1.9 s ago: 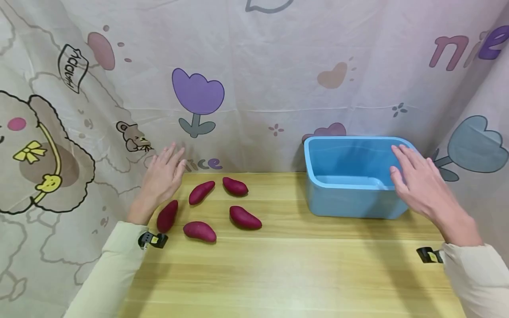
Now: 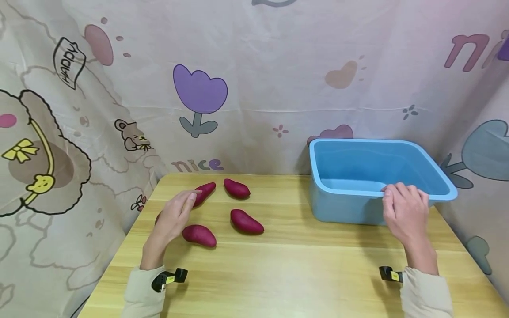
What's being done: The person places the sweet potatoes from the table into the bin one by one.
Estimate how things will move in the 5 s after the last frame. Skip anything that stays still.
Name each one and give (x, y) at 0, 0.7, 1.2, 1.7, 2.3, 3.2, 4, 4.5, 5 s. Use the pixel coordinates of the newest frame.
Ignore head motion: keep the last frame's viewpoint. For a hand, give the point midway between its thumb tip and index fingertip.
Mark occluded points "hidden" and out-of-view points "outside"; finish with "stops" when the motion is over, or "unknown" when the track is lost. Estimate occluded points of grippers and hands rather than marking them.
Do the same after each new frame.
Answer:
purple sweet potato: (200, 235) (200, 235) (200, 235) (200, 235) (202, 233) (206, 226) (203, 200) (204, 192) (207, 185)
left hand: (188, 194) (198, 206) (204, 218) (205, 232) (200, 240) (203, 230) (202, 198) (200, 190) (201, 182)

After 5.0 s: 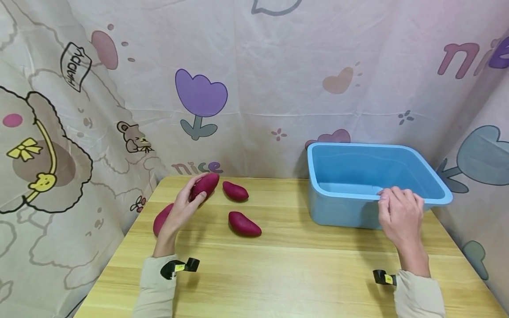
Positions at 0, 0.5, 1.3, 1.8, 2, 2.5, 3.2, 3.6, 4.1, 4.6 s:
purple sweet potato: (205, 186) (211, 181) (222, 178) (232, 179) (236, 178) (245, 179) (260, 178) (269, 179) (283, 178) (293, 176)
left hand: (200, 183) (206, 178) (217, 177) (226, 178) (231, 178) (240, 178) (254, 178) (265, 179) (278, 178) (289, 176)

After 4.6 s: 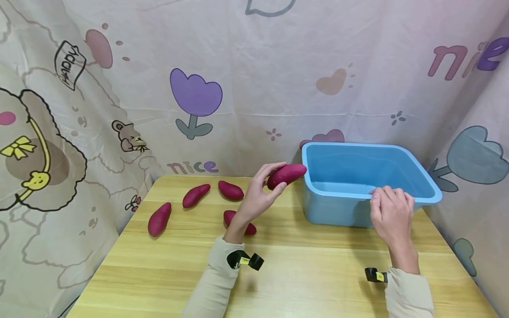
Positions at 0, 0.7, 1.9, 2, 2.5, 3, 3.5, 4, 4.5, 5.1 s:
purple sweet potato: (286, 175) (302, 169) (331, 172) (333, 173) (338, 176) (323, 182) stops
left hand: (283, 175) (303, 171) (329, 171) (329, 172) (334, 177) (333, 182) (323, 183) (308, 190) (289, 197) (263, 201)

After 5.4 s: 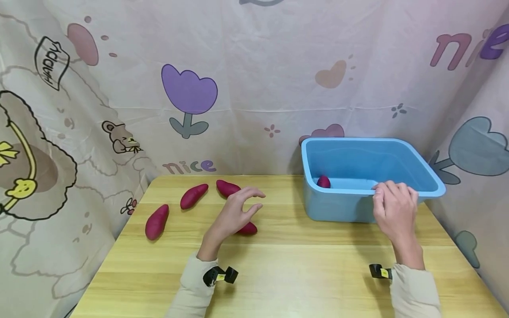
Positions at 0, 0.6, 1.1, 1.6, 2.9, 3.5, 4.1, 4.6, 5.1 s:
purple sweet potato: (242, 224) (242, 224) (242, 224) (242, 224) (245, 217) (247, 211) (249, 206) (250, 201) (252, 198)
left hand: (258, 203) (249, 211) (244, 220) (238, 227) (241, 219) (244, 212) (245, 205) (247, 201) (250, 198)

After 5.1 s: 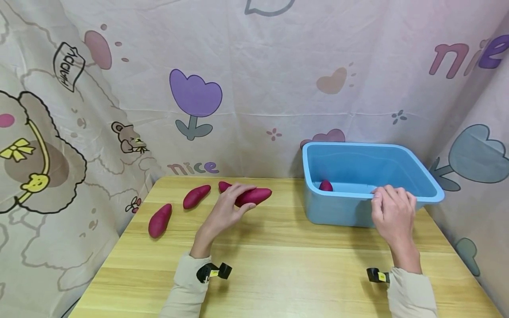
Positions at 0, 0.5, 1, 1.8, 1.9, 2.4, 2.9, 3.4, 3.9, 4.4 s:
purple sweet potato: (252, 197) (257, 194) (262, 191) (271, 185) (272, 185) (279, 183) (287, 180) (293, 179) (304, 177) (315, 176)
left hand: (251, 198) (256, 194) (262, 191) (271, 185) (271, 185) (279, 183) (286, 181) (292, 180) (303, 178) (314, 177)

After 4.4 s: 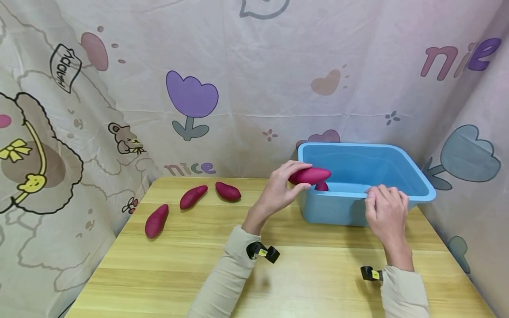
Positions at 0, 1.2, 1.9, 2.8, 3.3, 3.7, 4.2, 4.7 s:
purple sweet potato: (309, 176) (326, 177) (329, 179) hidden hidden hidden hidden hidden
left hand: (308, 177) (325, 178) (328, 180) (323, 182) (308, 182) (292, 184) (276, 186) (261, 185)

